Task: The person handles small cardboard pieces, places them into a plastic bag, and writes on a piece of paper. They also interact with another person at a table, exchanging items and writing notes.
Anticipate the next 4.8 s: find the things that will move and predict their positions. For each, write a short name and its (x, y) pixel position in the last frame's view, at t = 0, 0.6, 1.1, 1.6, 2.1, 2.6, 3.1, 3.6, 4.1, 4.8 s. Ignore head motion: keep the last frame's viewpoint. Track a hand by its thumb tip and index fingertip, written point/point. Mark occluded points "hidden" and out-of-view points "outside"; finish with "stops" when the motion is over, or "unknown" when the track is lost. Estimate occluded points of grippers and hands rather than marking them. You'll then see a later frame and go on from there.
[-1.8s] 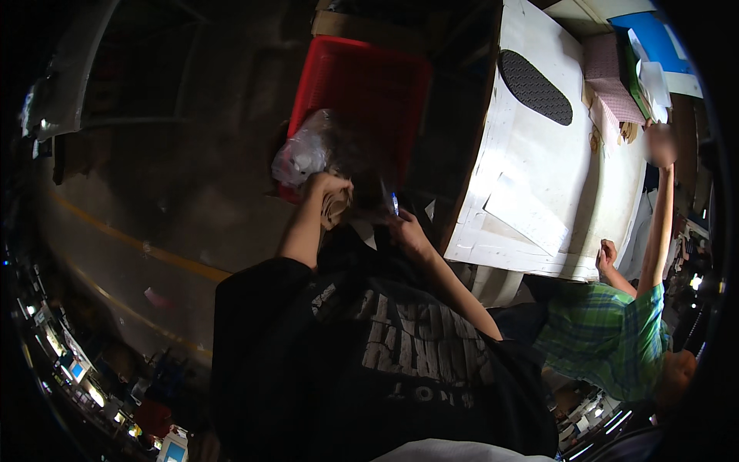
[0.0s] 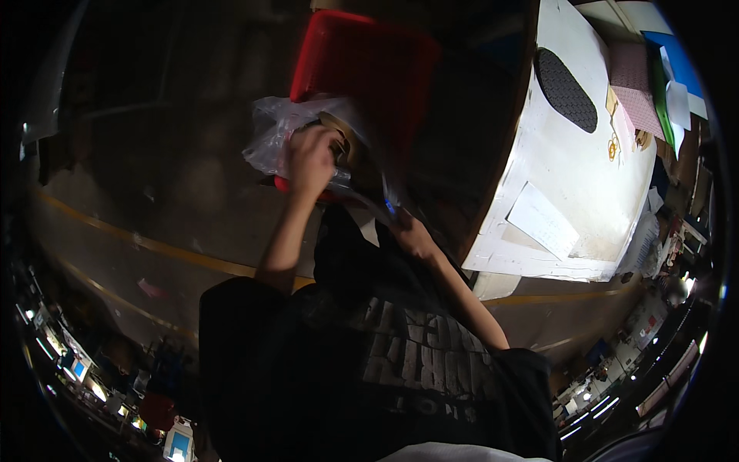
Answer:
clear plastic bag of cardboard pieces: (329, 148) (320, 152) (310, 147) stops
blue ballpoint pen: (391, 209) (392, 221) (493, 256) (585, 289) (563, 271) (536, 241) (531, 240) (539, 235) (552, 230) (421, 195)
small white paper slip: hidden (301, 154) (368, 246) (516, 270) (513, 253) (512, 246) (512, 246) (512, 246) (503, 255) (319, 188)
left hand: (316, 152)/(322, 135) (312, 159)/(312, 157) (332, 192)/(396, 191) (514, 256)/(517, 235) (501, 222)/(516, 199) (498, 229)/(505, 205) (498, 232)/(509, 208) (501, 233)/(511, 209) (494, 262)/(505, 248) (305, 185)/(302, 178)
right hand: (390, 220)/(391, 206) (389, 234)/(398, 219) (473, 300)/(466, 293) (596, 273)/(577, 275) (566, 254)/(549, 257) (534, 228)/(526, 231) (530, 226)/(524, 229) (538, 219)/(525, 225) (550, 212)/(535, 224) (418, 205)/(417, 216)

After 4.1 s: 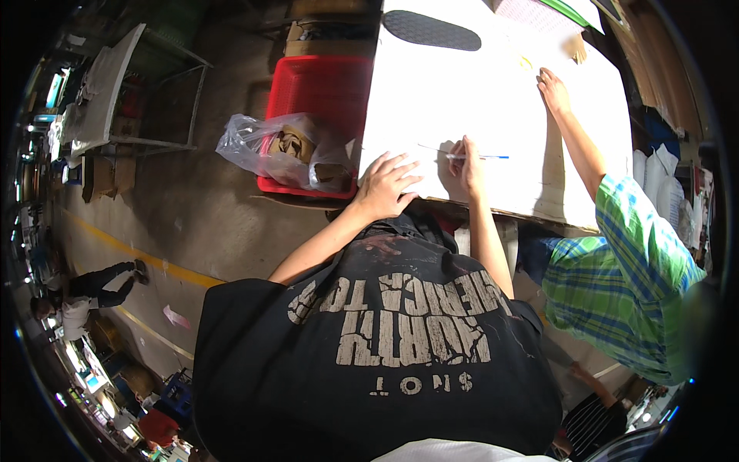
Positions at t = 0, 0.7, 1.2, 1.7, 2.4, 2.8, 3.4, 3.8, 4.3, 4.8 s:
clear plastic bag of cardboard pieces: (283, 150) (283, 150) (292, 145) (261, 141) outside (533, 78) (561, 113) (559, 114) (486, 115) (481, 113)
blue ballpoint pen: (480, 157) (338, 150) (320, 154) (313, 99) hidden (694, 146) (687, 146) (684, 140) (638, 131) (600, 127)
small white paper slip: (413, 179) (267, 155) (254, 151) (183, 143) hidden outside hidden hidden hidden hidden
left hand: (414, 194)/(419, 176) (261, 155)/(259, 152) (254, 145)/(256, 149) (176, 139)/(180, 134) unknown
right hand: (465, 137)/(457, 155) (331, 154)/(338, 169) (317, 152)/(312, 167) (313, 90)/(309, 109) unknown

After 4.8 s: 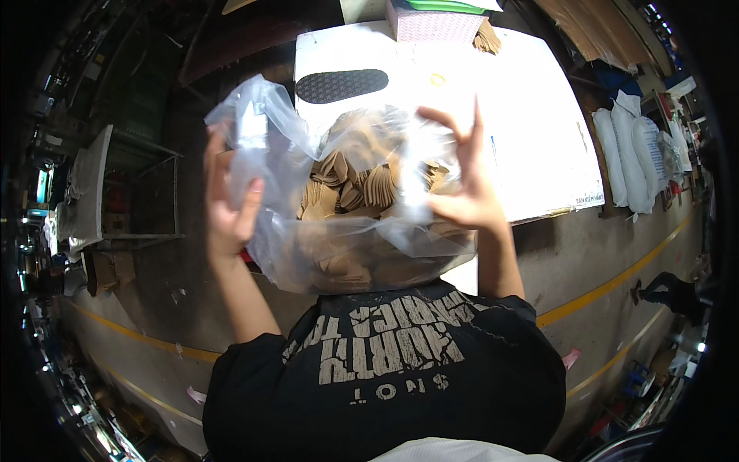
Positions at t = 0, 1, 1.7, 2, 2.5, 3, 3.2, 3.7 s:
left hand: (258, 180)/(241, 140) (375, 211)/(375, 177) (367, 195)/(367, 167) (390, 226)/(383, 178) (361, 226)/(354, 172) (354, 181)/(374, 188) (327, 133)/(347, 149) (315, 77)/(319, 106)
right hand: (413, 202)/(461, 99) (394, 221)/(400, 185) (384, 220)/(372, 201) (378, 190)/(374, 198) (391, 216)/(371, 210) (375, 214)/(365, 204) (357, 215)/(364, 196) (414, 249)/(410, 256)

